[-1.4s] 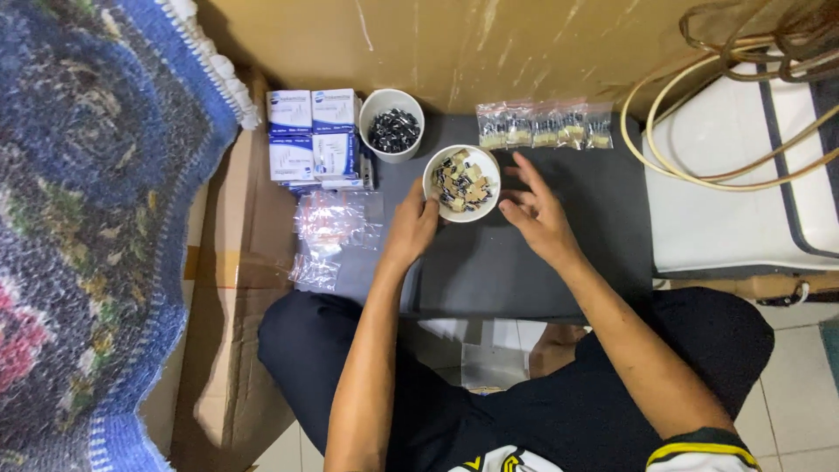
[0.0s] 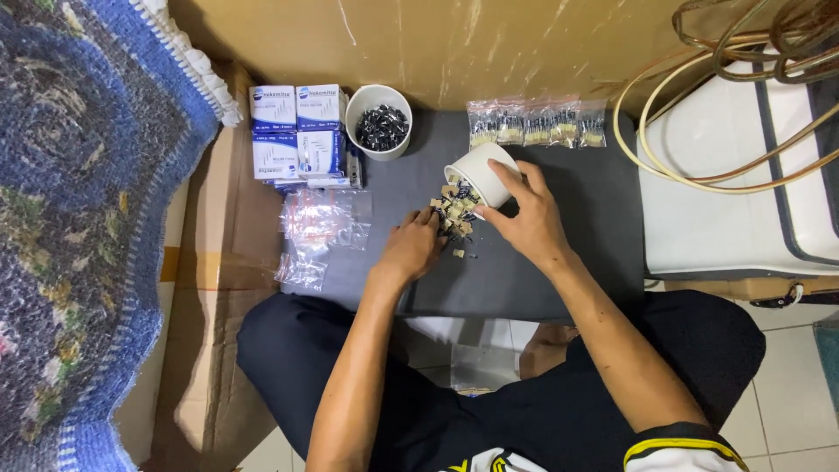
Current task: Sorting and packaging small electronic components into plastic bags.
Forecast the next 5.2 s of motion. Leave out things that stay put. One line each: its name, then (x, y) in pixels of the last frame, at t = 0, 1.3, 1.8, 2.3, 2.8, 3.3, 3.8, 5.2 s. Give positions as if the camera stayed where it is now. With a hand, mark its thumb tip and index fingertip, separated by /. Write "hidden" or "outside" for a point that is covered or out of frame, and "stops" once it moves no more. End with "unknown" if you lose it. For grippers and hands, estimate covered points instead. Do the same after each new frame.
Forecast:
white paper cup: (484, 176) (460, 149) (449, 127) stops
pile of tan and black electronic components: (455, 214) (457, 218) (457, 218) (457, 218) (457, 218) (457, 218) (449, 212) (406, 191)
left hand: (442, 241)/(435, 215) (464, 222)/(436, 170) (446, 236)/(430, 197) (447, 241)/(433, 202) (449, 244)/(437, 203) (449, 244)/(438, 204) (424, 221)/(406, 194) (422, 239)/(411, 222)
right hand: (478, 210)/(493, 162) (484, 154)/(496, 149) (467, 140)/(484, 143) (453, 167)/(478, 141) (470, 174)/(483, 148) (471, 168)/(480, 146) (430, 236)/(475, 181) (445, 239)/(438, 226)

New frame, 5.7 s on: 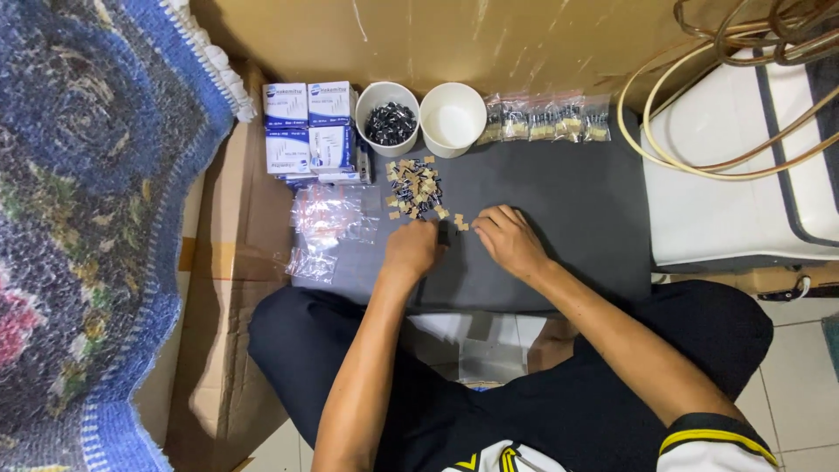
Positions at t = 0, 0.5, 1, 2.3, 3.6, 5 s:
left hand: (438, 250)/(431, 233) (436, 243)/(436, 232) (430, 232)/(434, 234) (434, 234)/(436, 224) (430, 236)/(430, 227) (419, 229)/(419, 225)
right hand: (479, 230)/(474, 225) (484, 219)/(480, 208) (488, 220)/(481, 207) (460, 234)/(451, 215) (479, 215)/(482, 193) (453, 236)/(453, 228)

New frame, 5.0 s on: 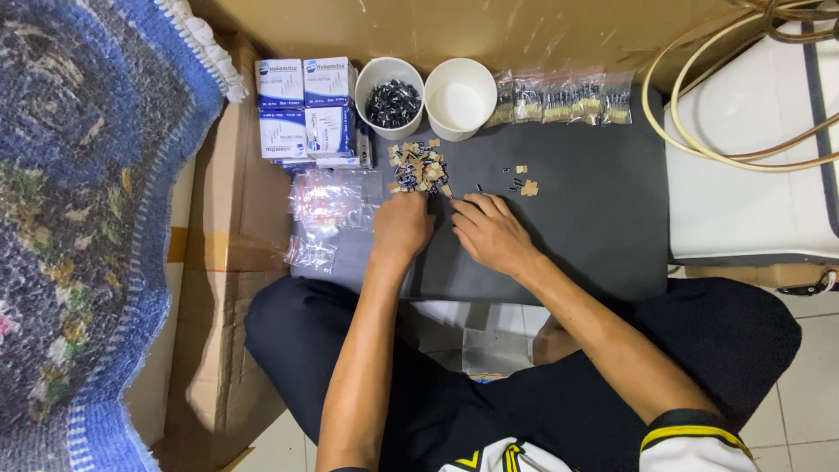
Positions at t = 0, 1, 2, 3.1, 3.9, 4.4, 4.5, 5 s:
left hand: (419, 217)/(419, 213) (399, 192)/(398, 181) (413, 196)/(407, 177) (386, 180)/(386, 166) (389, 181)/(389, 165) (392, 193)/(392, 176) (394, 194)/(392, 176) (395, 211)/(393, 201)
right hand: (455, 226)/(455, 217) (438, 227)/(433, 212) (471, 223)/(473, 197) (394, 237)/(396, 223) (398, 246)/(396, 236) (420, 233)/(417, 217) (414, 228)/(415, 214) (416, 218)/(416, 214)

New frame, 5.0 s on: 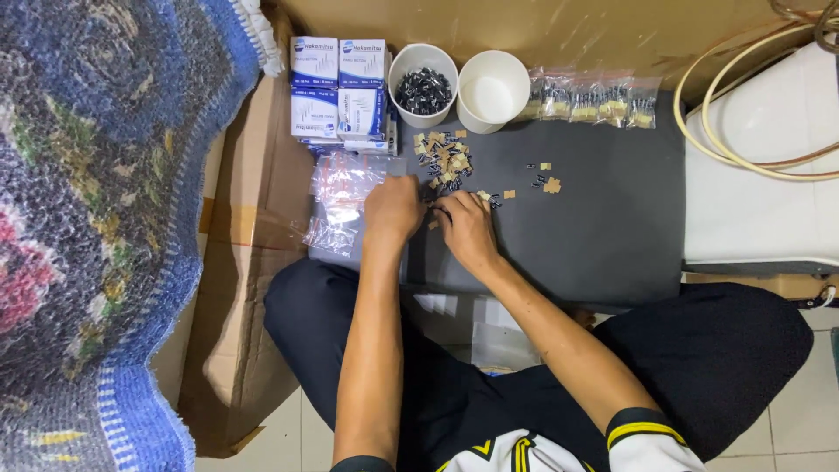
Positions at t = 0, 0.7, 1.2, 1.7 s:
right hand: (435, 212)/(435, 208) (459, 219)/(456, 216) (459, 226)/(454, 217) (458, 217)/(452, 202)

